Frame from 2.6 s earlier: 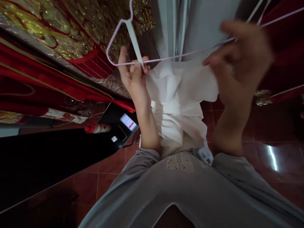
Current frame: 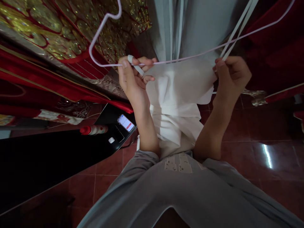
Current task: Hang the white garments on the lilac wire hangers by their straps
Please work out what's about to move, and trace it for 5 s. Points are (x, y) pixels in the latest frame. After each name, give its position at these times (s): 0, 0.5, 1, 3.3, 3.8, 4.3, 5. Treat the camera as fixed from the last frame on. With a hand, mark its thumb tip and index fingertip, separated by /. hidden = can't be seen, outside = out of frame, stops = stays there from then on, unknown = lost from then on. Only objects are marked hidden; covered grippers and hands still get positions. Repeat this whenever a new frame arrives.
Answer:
lilac wire hanger: (181, 60) (183, 59) (182, 59) (182, 53) (183, 56) (186, 54) (183, 56)
left hand: (120, 59)/(133, 65) (121, 60)/(134, 66) (123, 60)/(136, 66) (124, 57)/(133, 62) (120, 58)/(129, 66) (129, 60)/(137, 68) (110, 51)/(136, 46)

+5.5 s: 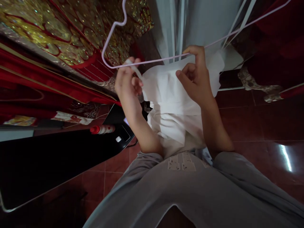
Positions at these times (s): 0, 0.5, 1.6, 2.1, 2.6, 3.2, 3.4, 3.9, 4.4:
lilac wire hanger: (183, 55) (181, 53) (180, 57) (184, 56) (182, 55) (185, 57) (186, 57) (191, 57) (188, 57)
white strappy garment: (174, 104) (182, 103) (180, 102) (180, 102) (178, 103) (171, 105) (172, 105) (176, 104) (176, 105)
left hand: (128, 68)/(134, 61) (133, 63)/(147, 63) (134, 61)/(145, 65) (137, 62)/(147, 66) (140, 62)/(149, 65) (103, 75)/(101, 72) (121, 57)/(107, 44) (91, 34)/(91, 33) (125, 44)/(128, 49)
right hand: (177, 74)/(183, 57) (218, 59)/(224, 40) (239, 48)/(234, 49) unknown

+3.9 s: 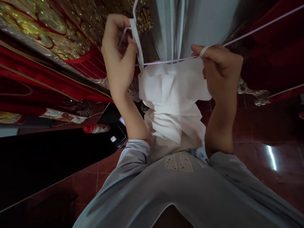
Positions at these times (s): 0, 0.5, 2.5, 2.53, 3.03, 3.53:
lilac wire hanger: (189, 58) (186, 58) (181, 56) (182, 55) (186, 54) (184, 57)
left hand: (88, 28)/(88, 27) (124, 42)/(127, 47) (101, 49)/(121, 68) (100, 50)/(121, 68) (140, 63)/(147, 74) (88, 39)/(116, 20)
right hand: (206, 59)/(194, 47) (200, 66)/(187, 64) (201, 48)/(209, 21) (193, 58)/(201, 33) (192, 54)/(192, 57) (191, 57)/(190, 59)

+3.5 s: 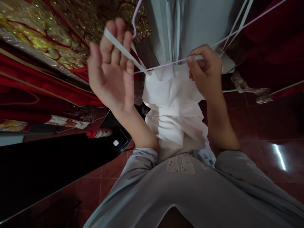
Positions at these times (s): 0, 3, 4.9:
left hand: (92, 50)/(118, 32) (128, 69)/(136, 70) (119, 61)/(131, 64)

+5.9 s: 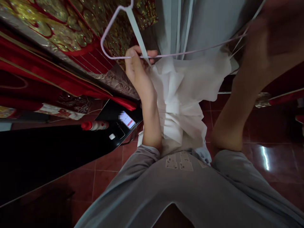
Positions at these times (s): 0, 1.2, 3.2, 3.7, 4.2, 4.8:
lilac wire hanger: (192, 52) (188, 60) (192, 56) (191, 55) (194, 55) (194, 57)
white strappy garment: (181, 103) (174, 105) (179, 104) stops
left hand: (127, 53)/(140, 54) (75, 56)/(94, 34) (145, 54)/(155, 61) (148, 58)/(158, 58) (116, 76)/(120, 72) (113, 19)/(109, 17)
right hand: (228, 29)/(224, 25) (195, 59)/(202, 63) unknown

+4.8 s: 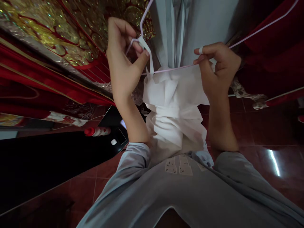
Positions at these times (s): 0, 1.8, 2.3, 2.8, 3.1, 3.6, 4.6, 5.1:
lilac wire hanger: (188, 67) (192, 60) (187, 61) (183, 64) (182, 65) (181, 62) (184, 63) (187, 63)
left hand: (117, 38)/(115, 38) (126, 68)/(136, 72) (130, 69)/(140, 72) (131, 68)/(149, 78) (83, 64)/(101, 30) (139, 66)/(149, 66) (139, 67)/(149, 72) (139, 66)/(148, 73)

